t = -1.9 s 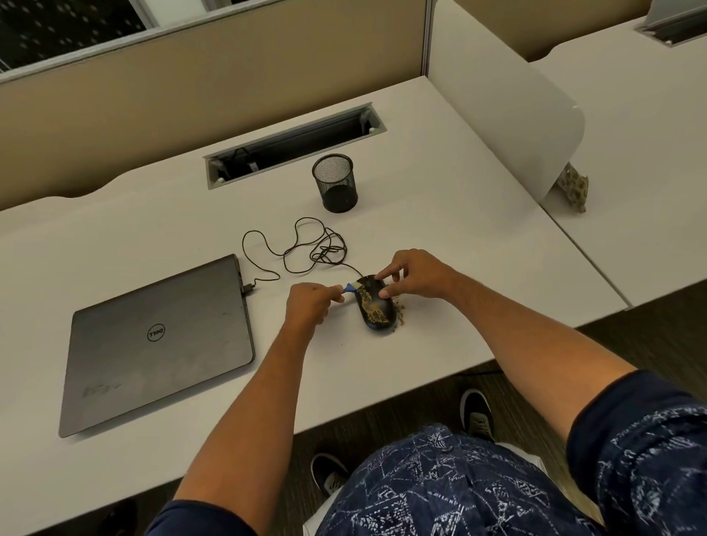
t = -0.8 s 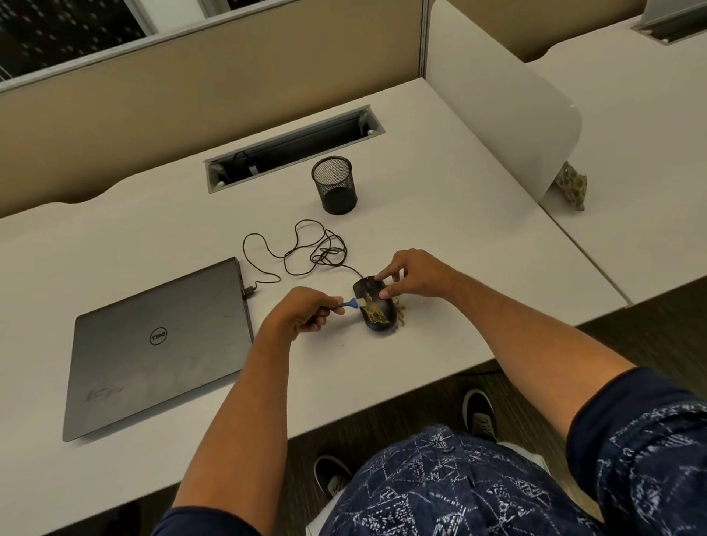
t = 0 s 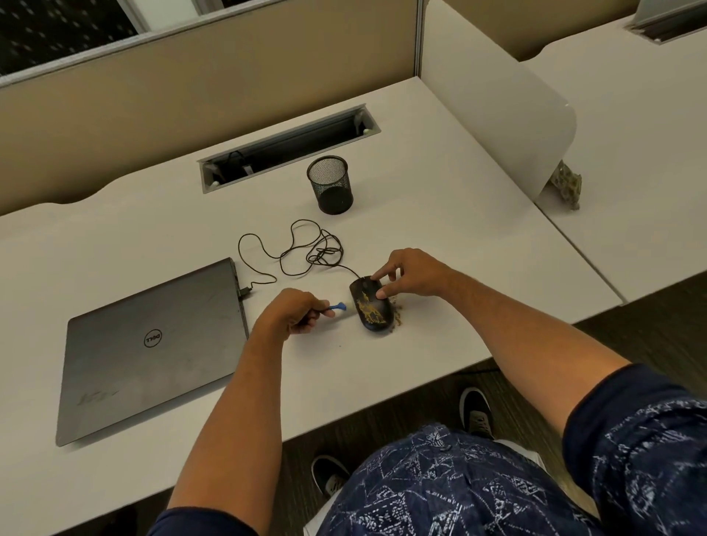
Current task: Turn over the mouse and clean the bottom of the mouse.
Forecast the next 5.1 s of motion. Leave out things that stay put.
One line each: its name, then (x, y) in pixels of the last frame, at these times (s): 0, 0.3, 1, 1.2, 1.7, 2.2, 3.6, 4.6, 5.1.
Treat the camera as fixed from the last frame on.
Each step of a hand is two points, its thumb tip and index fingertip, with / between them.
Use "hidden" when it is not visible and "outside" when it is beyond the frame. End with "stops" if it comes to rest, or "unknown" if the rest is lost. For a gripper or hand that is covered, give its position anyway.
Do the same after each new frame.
small blue brush: (336, 307) (329, 284) (336, 284) (341, 292) (344, 291) (342, 291) (345, 294) (339, 315) (344, 308)
left hand: (326, 303)/(331, 314) (319, 284)/(328, 294) (326, 286)/(335, 297) (333, 291)/(337, 305) (338, 289)/(340, 303) (333, 288)/(336, 302) (335, 290)/(338, 303) (331, 314)/(329, 324) (337, 306)/(336, 319)

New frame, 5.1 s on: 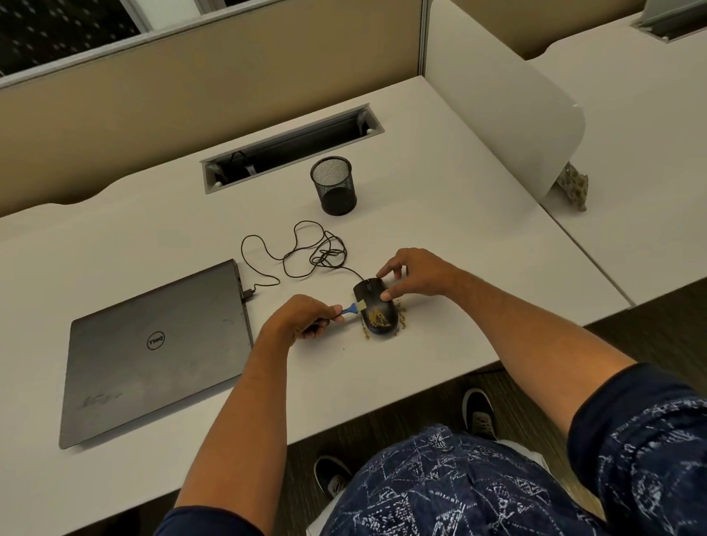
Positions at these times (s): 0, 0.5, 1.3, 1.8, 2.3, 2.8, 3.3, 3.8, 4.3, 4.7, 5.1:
small blue brush: (348, 311) (349, 301) (347, 312) (351, 337) (362, 313) (366, 316) (376, 330) (363, 325) (354, 331) (362, 328) (354, 310)
left hand: (341, 309)/(340, 321) (341, 298)/(344, 312) (339, 309)/(338, 322) (346, 331)/(340, 343) (355, 309)/(351, 322) (359, 310)/(355, 321) (370, 320)/(361, 328) (358, 318)/(350, 327) (351, 321)/(344, 329) (357, 319)/(351, 327) (348, 305)/(344, 316)

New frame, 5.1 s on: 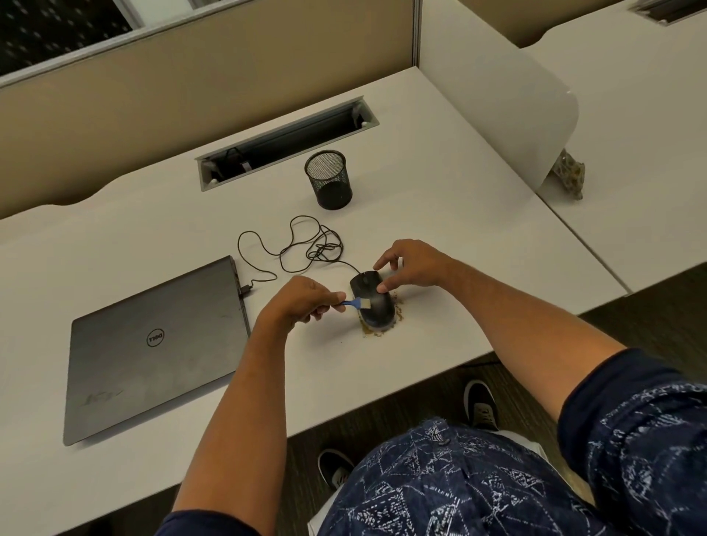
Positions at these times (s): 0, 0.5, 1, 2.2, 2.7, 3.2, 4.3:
small blue brush: (350, 303) (347, 291) (340, 283) (342, 286) (333, 283) (349, 278) (385, 279)
left hand: (344, 298)/(340, 309) (339, 285)/(338, 298) (331, 278)/(333, 293) (335, 279)/(335, 295) (324, 278)/(325, 294) (344, 267)/(351, 275) (395, 318)/(353, 261)
right hand: (378, 289)/(377, 267) (377, 288)/(375, 267) (377, 288)/(375, 268) (377, 288)/(375, 266) (378, 289)/(377, 268) (366, 267)/(366, 258) (390, 272)/(400, 278)

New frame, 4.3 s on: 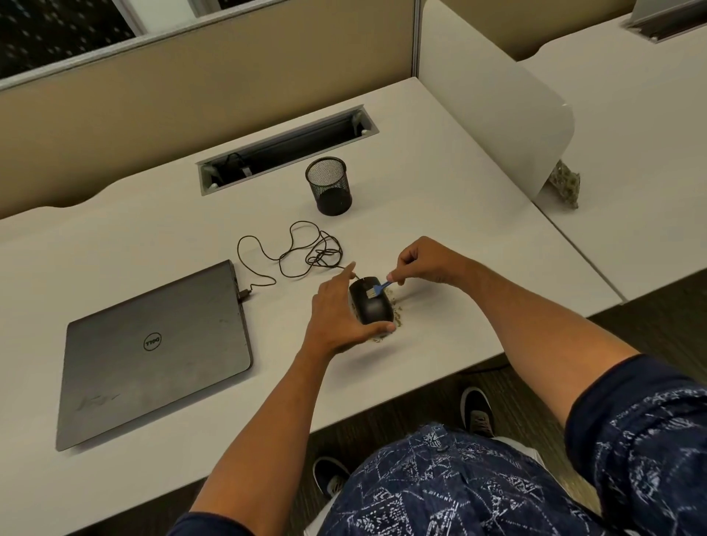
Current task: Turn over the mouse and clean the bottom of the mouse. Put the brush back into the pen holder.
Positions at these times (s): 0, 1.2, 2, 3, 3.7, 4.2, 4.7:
small blue brush: (384, 285) (392, 303) (396, 307) (375, 249) (352, 151) (339, 167) (342, 172)
left hand: (394, 324)/(352, 267) (391, 327)/(354, 269) (382, 330)/(362, 266) (360, 254)/(360, 247) (323, 175)/(316, 183) (324, 192)/(320, 183) (325, 198)/(321, 186)
right hand: (389, 278)/(399, 284) (395, 294)/(407, 296) (396, 297)/(407, 298) (387, 238)/(390, 245) (368, 143)/(369, 142) (343, 157)/(343, 156) (345, 167)/(346, 145)

